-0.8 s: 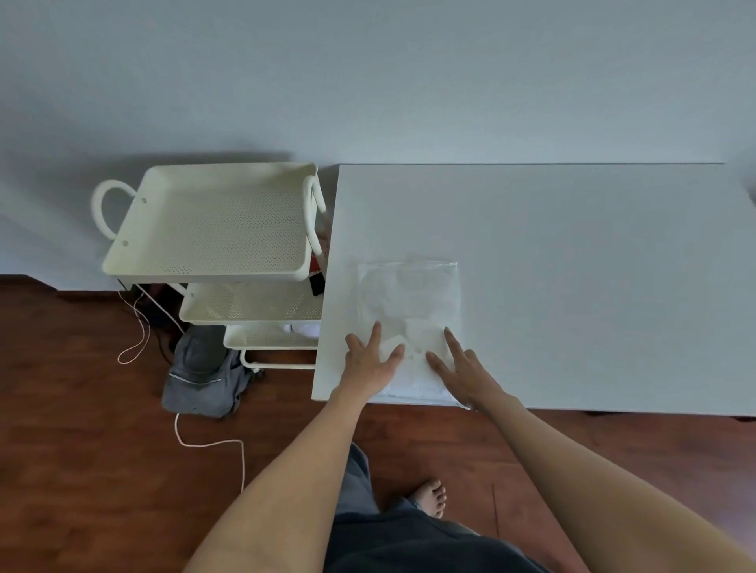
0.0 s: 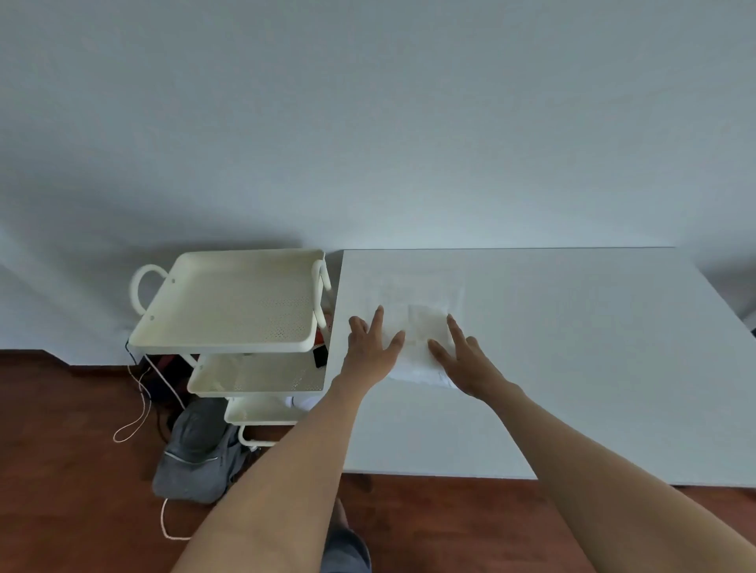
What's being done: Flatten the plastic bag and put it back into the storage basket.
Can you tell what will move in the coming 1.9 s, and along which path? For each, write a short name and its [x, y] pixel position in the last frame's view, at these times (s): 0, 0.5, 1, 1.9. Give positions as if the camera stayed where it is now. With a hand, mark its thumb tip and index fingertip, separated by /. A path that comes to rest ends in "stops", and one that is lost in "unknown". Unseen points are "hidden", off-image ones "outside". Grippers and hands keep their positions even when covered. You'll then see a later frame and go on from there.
translucent white plastic bag: [412, 326] [352, 246] [266, 224] [247, 300]
left hand: [404, 332]/[379, 306] [340, 255]/[318, 234] [255, 232]/[242, 218] [236, 313]/[230, 304]
right hand: [431, 341]/[449, 314] [367, 260]/[388, 232] [274, 235]/[297, 213] [255, 314]/[279, 299]

